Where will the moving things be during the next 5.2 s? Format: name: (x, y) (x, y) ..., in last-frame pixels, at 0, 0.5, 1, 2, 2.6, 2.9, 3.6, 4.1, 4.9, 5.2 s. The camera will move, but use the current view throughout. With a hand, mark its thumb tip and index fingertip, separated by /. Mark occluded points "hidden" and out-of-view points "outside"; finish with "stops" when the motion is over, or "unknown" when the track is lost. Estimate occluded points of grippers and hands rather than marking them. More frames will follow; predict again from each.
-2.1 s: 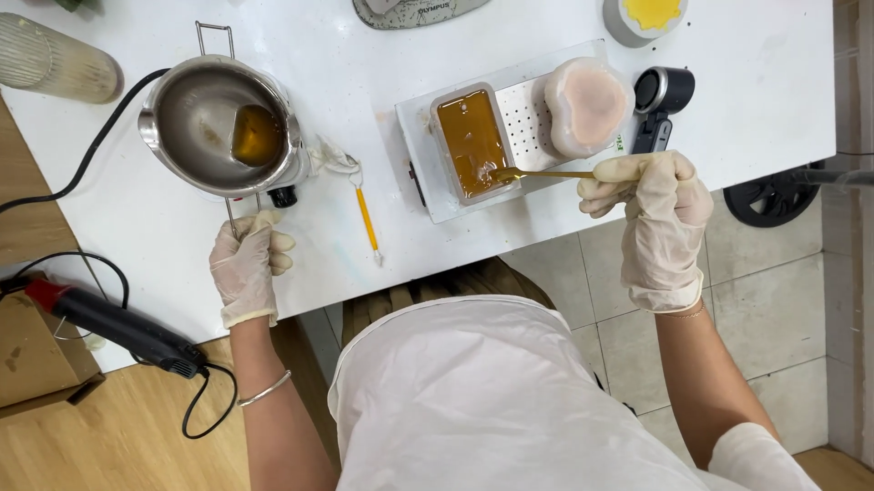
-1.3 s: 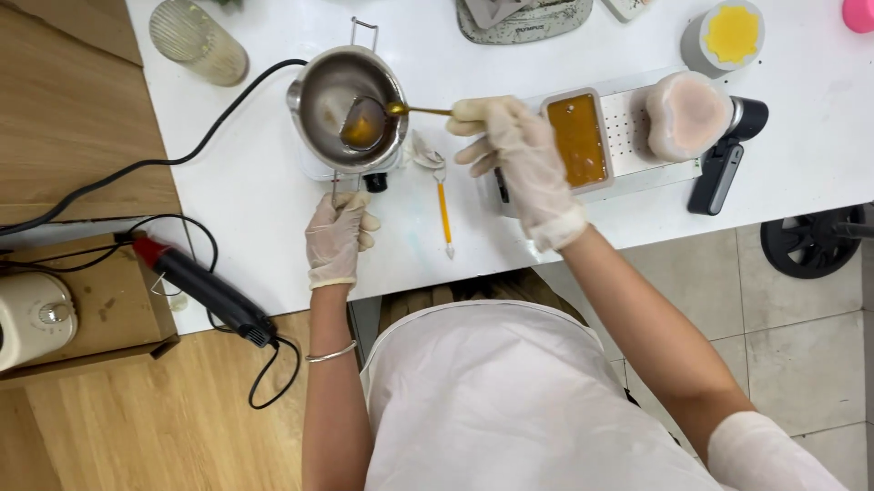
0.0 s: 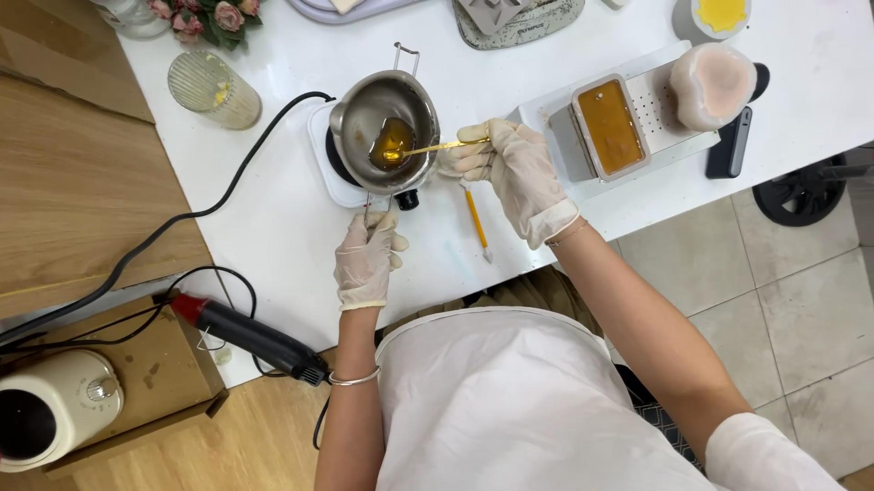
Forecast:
steel melting pot: (385, 132) (377, 136) (365, 142) (363, 139) (361, 138) (360, 140) (363, 140) (365, 141) (378, 138) (380, 139)
long gold spoon: (438, 147) (578, 118) (640, 134) (661, 159) (661, 165) (669, 171) (663, 160) (673, 176) (428, 153) (429, 150)
right hand: (496, 118)/(465, 136) (659, 98)/(620, 107) (711, 125)/(677, 127) (747, 135)/(700, 148) (753, 139)/(704, 156) (761, 149)/(711, 163) (746, 143)/(700, 153) (755, 156)/(711, 168) (462, 121)/(446, 145) (467, 118)/(451, 141)

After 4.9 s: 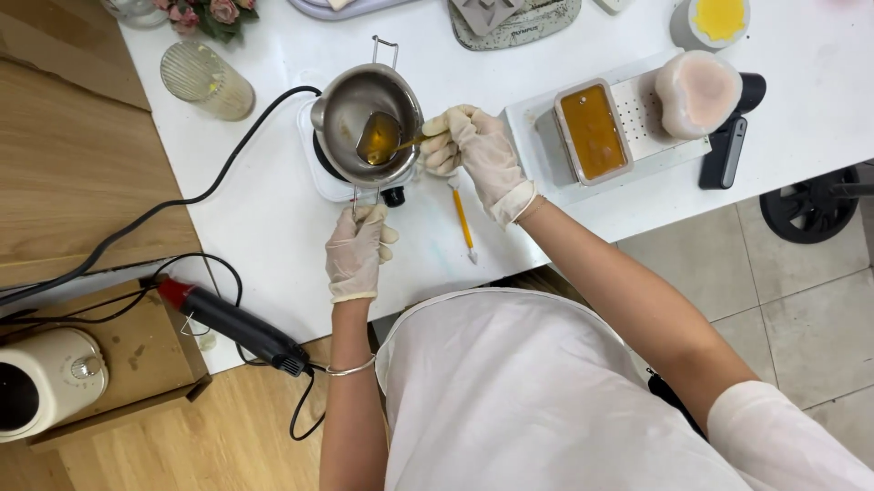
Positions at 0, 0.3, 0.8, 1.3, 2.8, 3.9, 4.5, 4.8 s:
steel melting pot: (370, 125) (372, 127) (370, 125) (365, 126) (345, 123) (350, 125) (361, 126) (363, 125)
long gold spoon: (418, 139) (420, 137) (424, 138) (569, 113) (654, 145) (588, 112) (408, 141) (408, 143)
right hand: (451, 108)/(436, 132) (457, 107)/(442, 129) (476, 110)/(450, 127) (658, 82)/(611, 99) (738, 99)/(702, 126) (686, 68)/(641, 107) (444, 114)/(428, 133) (449, 115)/(429, 134)

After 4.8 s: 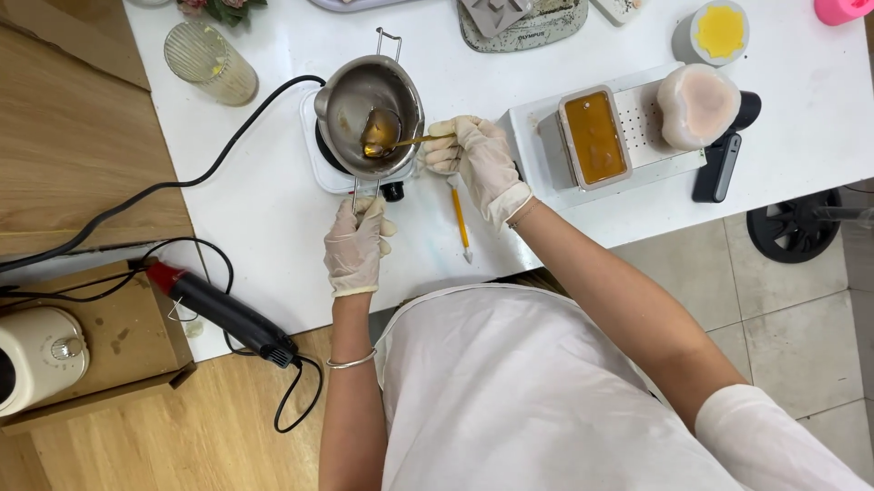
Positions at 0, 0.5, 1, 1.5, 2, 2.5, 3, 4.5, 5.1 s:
long gold spoon: (417, 139) (495, 122) (650, 152) (659, 167) (679, 164) (685, 167) (688, 149) (477, 127) (681, 146)
right hand: (459, 113)/(437, 131) (555, 101)/(527, 111) (731, 150)/(694, 154) (750, 165)/(706, 171) (773, 166)/(727, 168) (779, 174)/(732, 181) (773, 159)/(727, 167) (545, 108)/(514, 119) (773, 143)/(728, 148)

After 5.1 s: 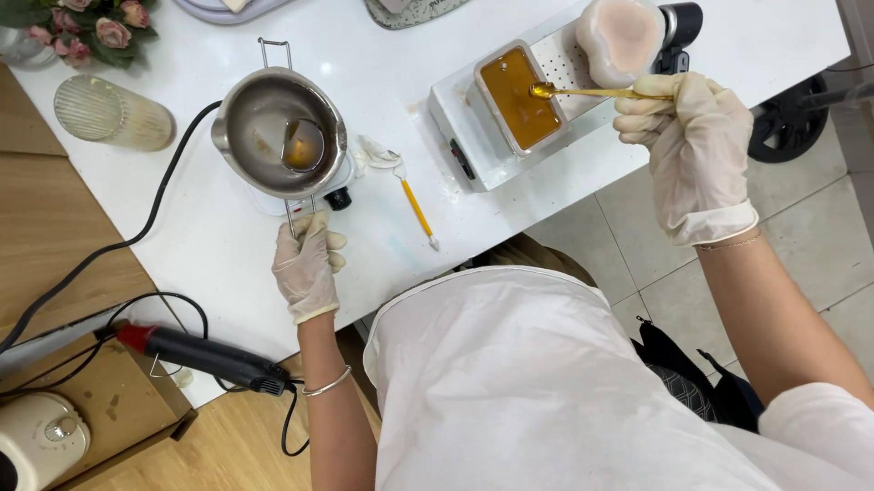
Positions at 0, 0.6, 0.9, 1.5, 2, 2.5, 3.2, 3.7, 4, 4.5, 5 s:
long gold spoon: (602, 93) (607, 110) (612, 108) (601, 102) (500, 96) (331, 146) (344, 140) (514, 93) (572, 95) (584, 108) (586, 119)
right hand: (692, 70)/(649, 85) (692, 86)/(652, 109) (693, 96)/(654, 111) (657, 99)/(635, 113) (581, 123)/(553, 112) (362, 108)/(353, 131) (401, 100)/(375, 123) (602, 80)/(556, 89) (652, 100)/(610, 100) (658, 123)/(616, 119) (660, 139)/(621, 131)

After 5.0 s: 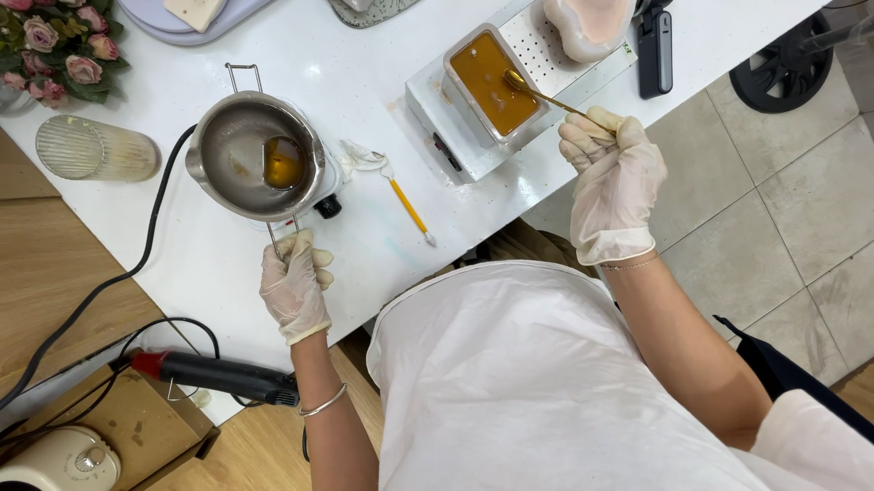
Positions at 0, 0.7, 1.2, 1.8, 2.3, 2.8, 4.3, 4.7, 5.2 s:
long gold spoon: (560, 104) (567, 125) (347, 154) (330, 162) (356, 136) (504, 64) (543, 62) (558, 70) (368, 145)
right hand: (638, 117)/(598, 113) (650, 149)/(608, 141) (403, 128)/(377, 144) (368, 123)/(350, 147) (417, 94)/(387, 121) (602, 31)/(547, 52) (633, 40)/(597, 60) (651, 45)/(616, 77) (438, 108)/(417, 131)

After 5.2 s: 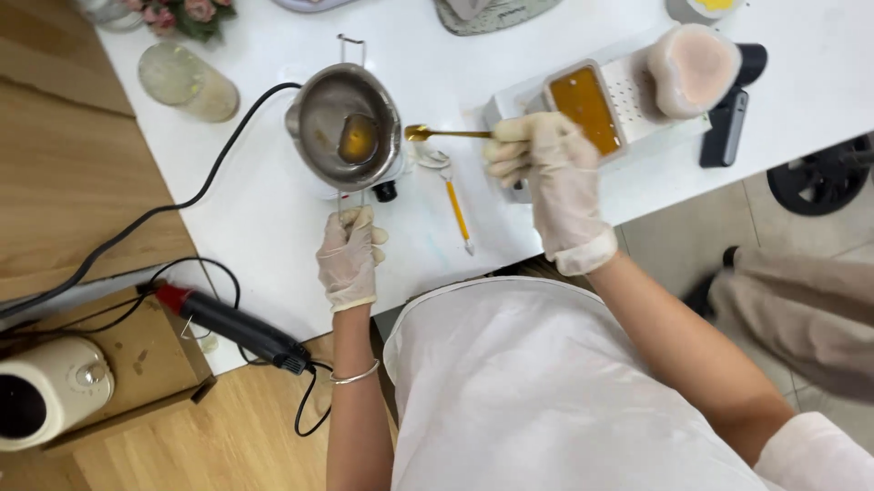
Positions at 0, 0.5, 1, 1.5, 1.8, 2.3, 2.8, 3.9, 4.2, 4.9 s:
long gold spoon: (464, 134) (403, 139) (403, 146) (517, 111) (617, 105) (642, 124) (637, 117) (636, 102) (640, 97) (400, 145)
right hand: (545, 115)/(513, 132) (443, 114)/(425, 134) (459, 116)/(432, 137) (596, 92)/(559, 109) (708, 99)/(663, 107) (720, 130)/(675, 130) (713, 132)/(673, 126) (709, 119)/(674, 113) (723, 109)/(684, 109) (447, 121)/(426, 139)

